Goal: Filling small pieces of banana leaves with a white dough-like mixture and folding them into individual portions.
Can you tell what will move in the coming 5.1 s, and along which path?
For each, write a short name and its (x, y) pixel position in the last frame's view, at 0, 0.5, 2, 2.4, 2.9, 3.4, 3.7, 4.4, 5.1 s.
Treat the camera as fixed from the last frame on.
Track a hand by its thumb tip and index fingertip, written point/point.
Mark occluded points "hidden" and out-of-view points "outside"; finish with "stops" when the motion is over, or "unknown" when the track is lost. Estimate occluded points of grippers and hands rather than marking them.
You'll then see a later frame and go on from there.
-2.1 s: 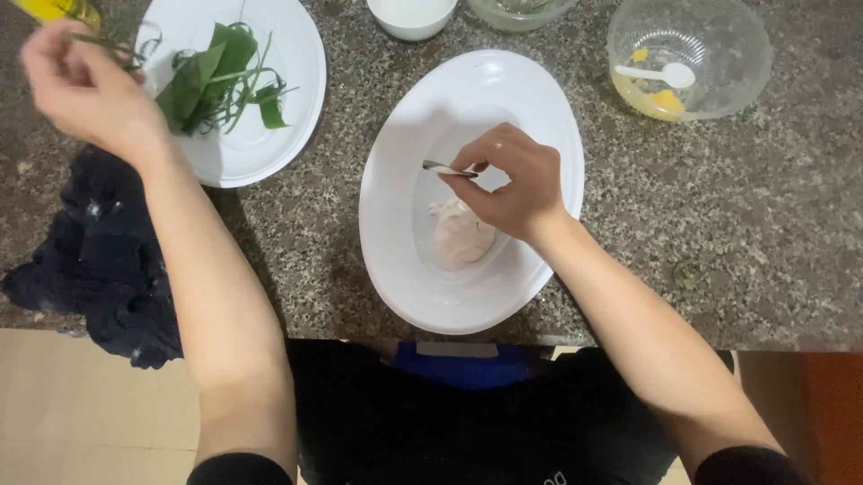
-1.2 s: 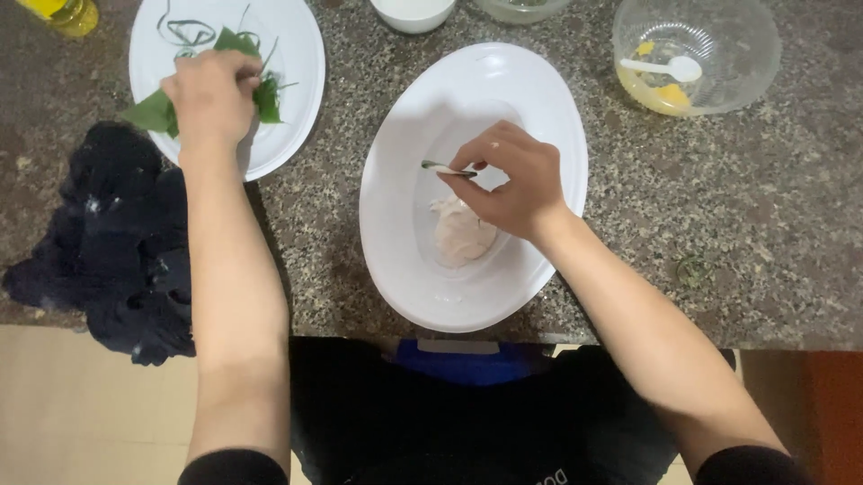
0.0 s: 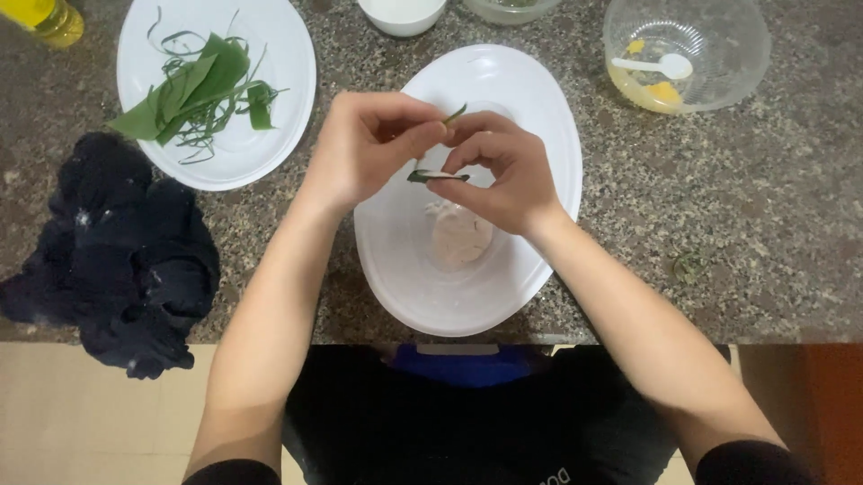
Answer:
folded banana leaf packet: (437, 176) (453, 165) (434, 167) (437, 167) (434, 169) (439, 162) (441, 172) (443, 165) (441, 180)
thin banana leaf strip: (449, 119) (463, 122) (447, 130) (450, 129) (444, 131) (453, 126) (441, 197) (449, 139) (447, 149)
pile of banana leaf pieces and strips: (194, 92) (194, 92) (176, 74) (154, 67) (161, 80) stops
tied banana leaf packet: (260, 105) (260, 105) (260, 105) (260, 105) (240, 92) (251, 110) (257, 118) stops
left hand: (443, 126)/(450, 122) (458, 139)/(465, 127) (232, 117)/(220, 111) (223, 92)/(215, 81) (247, 107)/(247, 102) (318, 86)/(321, 58) (454, 130)/(465, 112) (397, 87)/(389, 43) (442, 120)/(446, 120)
right hand: (432, 184)/(446, 170) (441, 174)/(453, 163) (439, 176)/(454, 172) (439, 174)/(454, 170) (438, 177)/(452, 170) (443, 169)/(459, 161) (437, 176)/(450, 171) (441, 169)/(462, 110) (443, 186)/(444, 121)

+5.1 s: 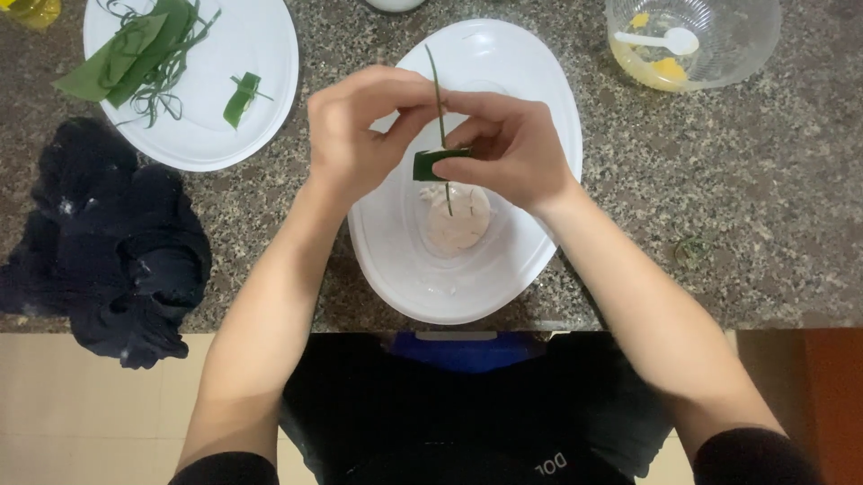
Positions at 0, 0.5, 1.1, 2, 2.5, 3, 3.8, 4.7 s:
folded banana leaf packet: (437, 163) (467, 134) (481, 157) (459, 157) (469, 138) (480, 103) (471, 101) (524, 53)
thin banana leaf strip: (442, 131) (482, 100) (488, 114) (463, 122) (457, 116) (499, 79) (498, 73) (500, 101)
left hand: (436, 99)/(440, 99) (447, 184)/(455, 183) (421, 144)/(434, 139) (434, 120)/(436, 113) (455, 137)/(450, 133) (422, 89)/(424, 94) (466, 118)/(463, 133) (457, 222)/(458, 219)
right hand: (439, 169)/(439, 100) (467, 135)/(481, 62) (480, 163)/(461, 79) (454, 162)/(460, 56) (444, 144)/(470, 43) (480, 107)/(508, 27) (476, 101)/(511, 54) (531, 51)/(540, 33)

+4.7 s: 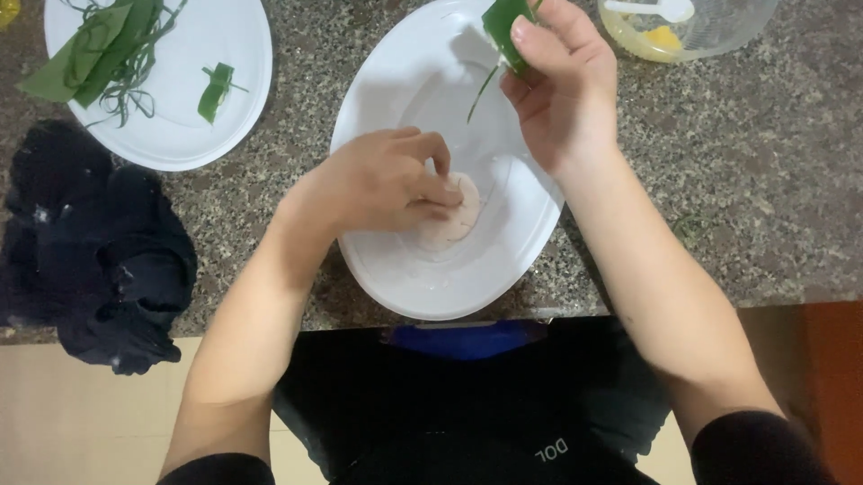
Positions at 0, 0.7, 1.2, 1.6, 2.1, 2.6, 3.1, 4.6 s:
folded banana leaf packet: (508, 30) (461, 74) (449, 84) (446, 101) (441, 112) (437, 121) stops
thin banana leaf strip: (485, 84) (494, 44) (462, 120) (446, 63) (446, 70) (445, 75) (441, 83) (439, 83)
left hand: (447, 213)/(448, 210) (434, 110)/(446, 124) (435, 104)/(435, 109) (441, 97)/(445, 96) (434, 98)/(441, 102) (419, 98)/(436, 107) (426, 94)/(423, 88) (424, 89)/(431, 86)
right hand: (515, 28)/(525, 7) (472, 70)/(480, 63) (453, 80)/(462, 77) (456, 93)/(452, 91) (440, 103)/(437, 99) (449, 99)/(429, 100) (444, 90)/(434, 101) (444, 97)/(439, 101)

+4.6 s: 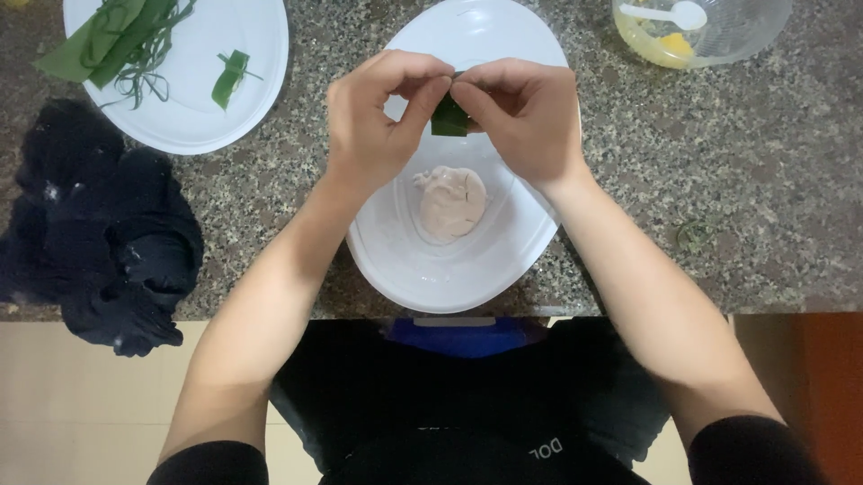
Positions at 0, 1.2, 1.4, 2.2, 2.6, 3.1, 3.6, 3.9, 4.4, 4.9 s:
folded banana leaf packet: (450, 113) (449, 114) (451, 115) (437, 104) (439, 85) (441, 103) (453, 122) (453, 125) (452, 119) (456, 116)
thin banana leaf strip: (454, 74) (452, 72) (455, 77) (449, 87) (444, 81) (448, 94) (458, 80) (463, 93) (460, 87) (466, 73)
left hand: (441, 79)/(447, 76) (435, 82)/(447, 83) (430, 82)/(447, 88) (426, 76)/(432, 76) (422, 65)/(422, 69) (437, 76)/(439, 75) (455, 90)/(442, 83) (452, 95)/(457, 85) (449, 92)/(452, 84) (447, 82)/(464, 77)
right hand: (459, 89)/(454, 92) (458, 89)/(455, 96) (459, 88)/(453, 95) (457, 92)/(457, 97) (462, 93)/(462, 96) (465, 96)/(467, 98) (458, 103)/(481, 98) (458, 99)/(479, 98) (457, 93)/(471, 93) (462, 84)/(475, 90)

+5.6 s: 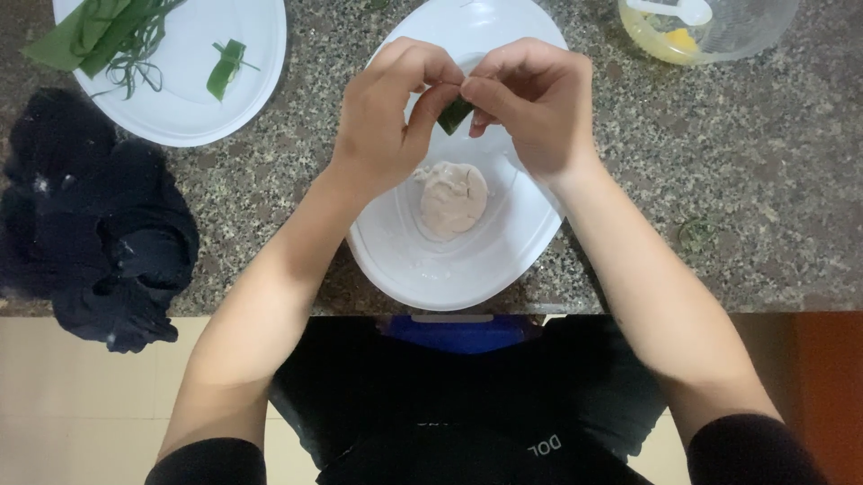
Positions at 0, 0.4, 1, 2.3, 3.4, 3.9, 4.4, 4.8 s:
left hand: (445, 81)/(453, 87) (447, 83)/(456, 79) (469, 107)/(465, 82) (469, 112)/(448, 81) (457, 85)/(468, 81) (451, 91)/(452, 88) (466, 95)/(457, 88) (443, 83)/(444, 79)
right hand: (462, 81)/(475, 88) (467, 75)/(478, 84) (477, 71)/(480, 82) (488, 67)/(491, 83) (477, 72)/(482, 81) (474, 76)/(479, 85) (473, 75)/(479, 86) (495, 79)/(500, 87)

